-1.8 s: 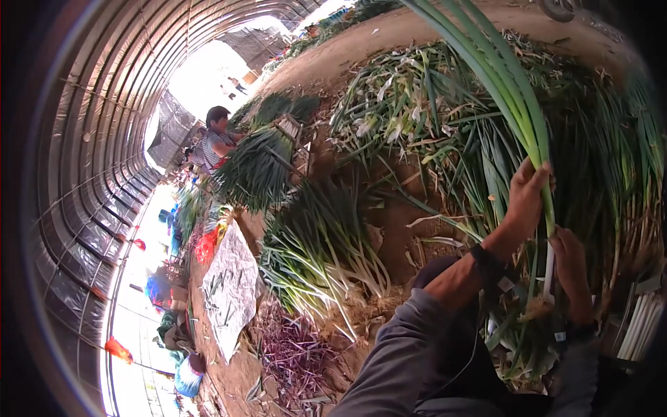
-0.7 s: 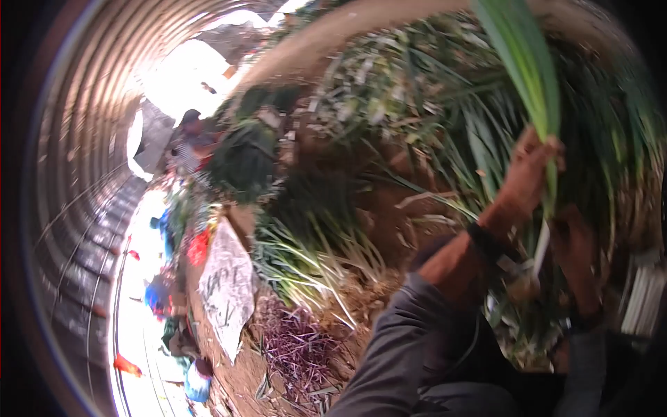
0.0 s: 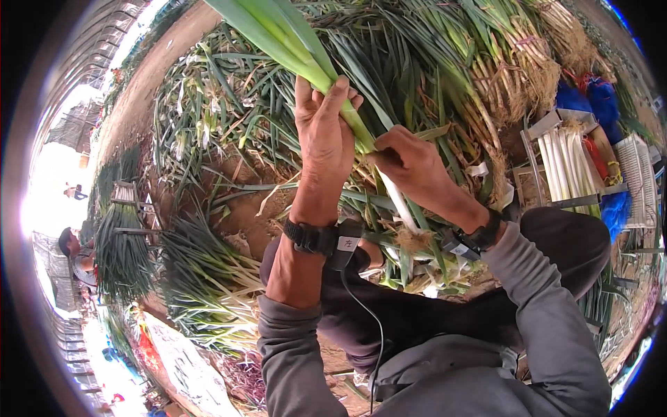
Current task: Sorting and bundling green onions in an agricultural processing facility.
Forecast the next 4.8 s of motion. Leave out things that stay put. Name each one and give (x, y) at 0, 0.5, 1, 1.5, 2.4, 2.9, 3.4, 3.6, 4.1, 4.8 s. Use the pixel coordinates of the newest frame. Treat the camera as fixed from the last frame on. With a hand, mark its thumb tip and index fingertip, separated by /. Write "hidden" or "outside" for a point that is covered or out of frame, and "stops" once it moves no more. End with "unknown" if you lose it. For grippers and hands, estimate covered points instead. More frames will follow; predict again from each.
long green onion with roots: (344, 106) (295, 107) (247, 121) (258, 116) (254, 126) (245, 133) (268, 150) (262, 156) (237, 128) (609, 78)
left hand: (341, 80)/(325, 66) (282, 72)/(259, 61) (215, 91)/(199, 88) (214, 95)/(228, 79) (207, 99)/(220, 86) (193, 118)/(207, 107) (236, 124)/(242, 122) (218, 139)/(227, 136) (199, 132)/(212, 124) (399, 101)/(411, 99)
right hand: (375, 161)/(382, 152) (388, 195)/(393, 192) (403, 219)/(405, 197) (366, 190)/(370, 175) (384, 209)/(388, 203) (391, 191)/(383, 168) (405, 225)/(402, 230) (435, 241)/(434, 244) (410, 230)/(393, 215) (596, 74)/(595, 65)

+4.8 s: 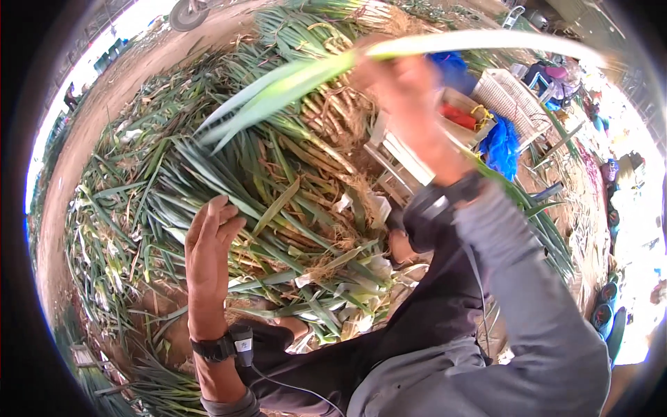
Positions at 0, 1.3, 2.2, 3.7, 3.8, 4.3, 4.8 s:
left hand: (208, 211)/(222, 198) (248, 209)/(255, 205) (228, 388)/(231, 391) (248, 392)/(245, 404) (246, 392)/(242, 404) (258, 373)/(257, 374) outside
right hand: (361, 62)/(359, 52) (450, 118)/(440, 112) (346, 184)/(337, 176) (320, 240)/(306, 242) (319, 247)/(306, 249) (358, 258)/(347, 257) (306, 327)/(310, 319)

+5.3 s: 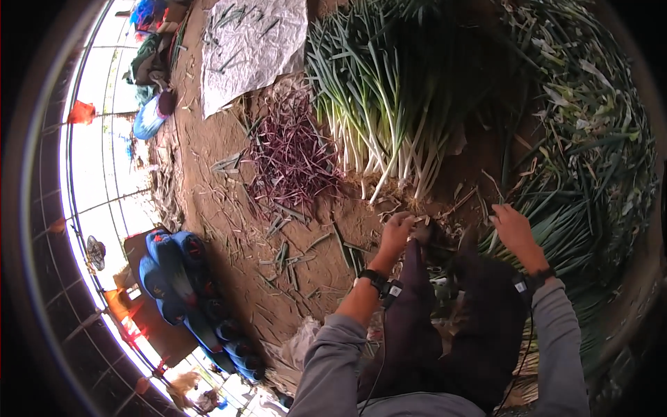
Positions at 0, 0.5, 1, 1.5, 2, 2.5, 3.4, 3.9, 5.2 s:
curved green onion: hidden hidden hidden (310, 117) (310, 117) (308, 115) (264, 110) (276, 127) (276, 127)
left hand: (413, 218)/(413, 215) (405, 200)/(409, 199) (341, 162)/(349, 162) (301, 178)/(308, 177) (295, 170)/(302, 169) stops
right hand: (493, 220)/(495, 208) (449, 192)/(451, 187) (379, 146)/(387, 146) (323, 137)/(333, 128) (314, 149)/(323, 153) (314, 147)/(319, 149) (250, 118)/(259, 132) (353, 135)/(353, 129) (365, 130)/(366, 128)

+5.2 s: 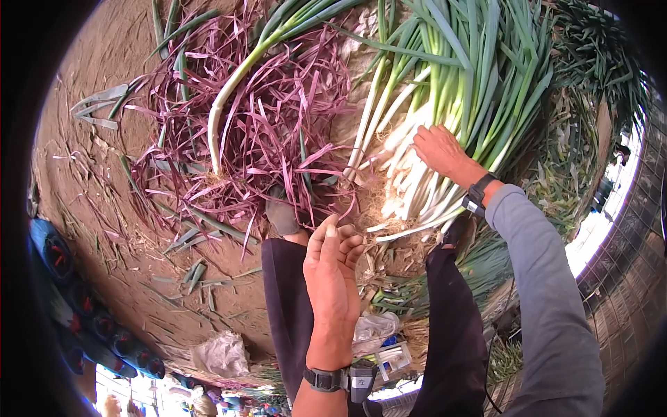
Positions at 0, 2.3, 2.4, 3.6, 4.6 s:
large pile of peeled green onions: (459, 104) (462, 103) (460, 99) (447, 113) (448, 92)
left hand: (330, 229)/(335, 217) (459, 182)/(466, 177) (457, 182)/(465, 176) (475, 177)/(479, 172) (477, 160)/(480, 154)
right hand: (417, 148)/(422, 146) (489, 186)/(492, 183) (487, 183)/(491, 179) (461, 188)/(462, 182) (484, 173)/(489, 169)

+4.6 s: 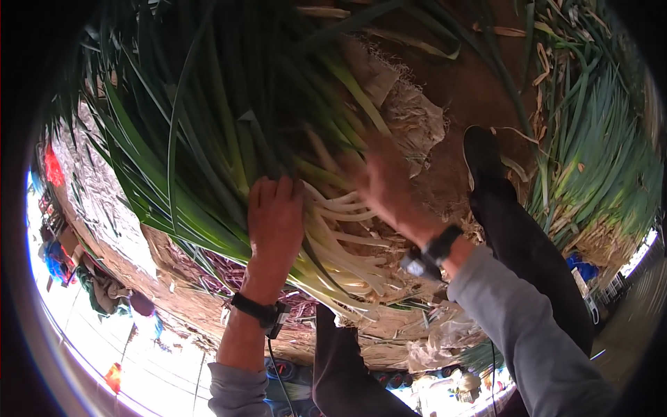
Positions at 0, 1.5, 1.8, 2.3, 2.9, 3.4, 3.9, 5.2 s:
bunch of thick green onions: hidden (343, 98) (391, 91) (489, 95) (528, 106) (314, 221) (267, 306) (215, 265)
large pile of peeled green onions: (250, 156) (246, 178) (244, 176) (235, 176) (259, 179) (259, 179) (259, 179) (259, 186)
left hand: (300, 204)/(298, 186) (281, 224)/(284, 203) (281, 225)/(282, 204) (278, 228)/(281, 206) (358, 294)/(359, 265) (318, 391)/(294, 379) (291, 399)/(282, 389) (224, 286)/(224, 269)
right hand: (343, 171)/(352, 141) (333, 136)/(339, 104) (376, 118)/(385, 81) (479, 135)/(490, 104) (527, 264)/(535, 195) (259, 395)/(248, 373) (242, 402)/(234, 374) (322, 252)/(335, 220)

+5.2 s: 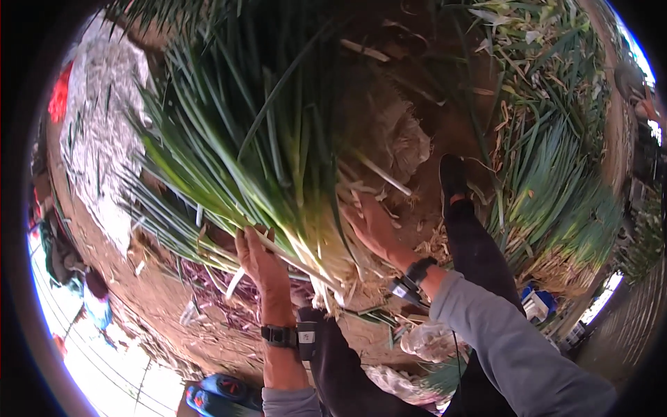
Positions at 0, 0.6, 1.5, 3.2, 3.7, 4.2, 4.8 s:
green onion scraps with dry leaves: hidden hidden (334, 25) hidden (135, 236) (174, 301) (186, 305)
large pile of peeled green onions: (276, 172) (254, 159) (256, 159) (276, 158) stops
left hand: (247, 230)/(245, 220) (297, 222)/(250, 224) (307, 222)/(256, 229) (360, 312)/(357, 285) (281, 370)/(285, 355) (260, 379)/(266, 369) (320, 399)/(319, 370)
right hand: (345, 209)/(354, 192) (296, 119)/(304, 116) (339, 38)/(339, 25) unknown

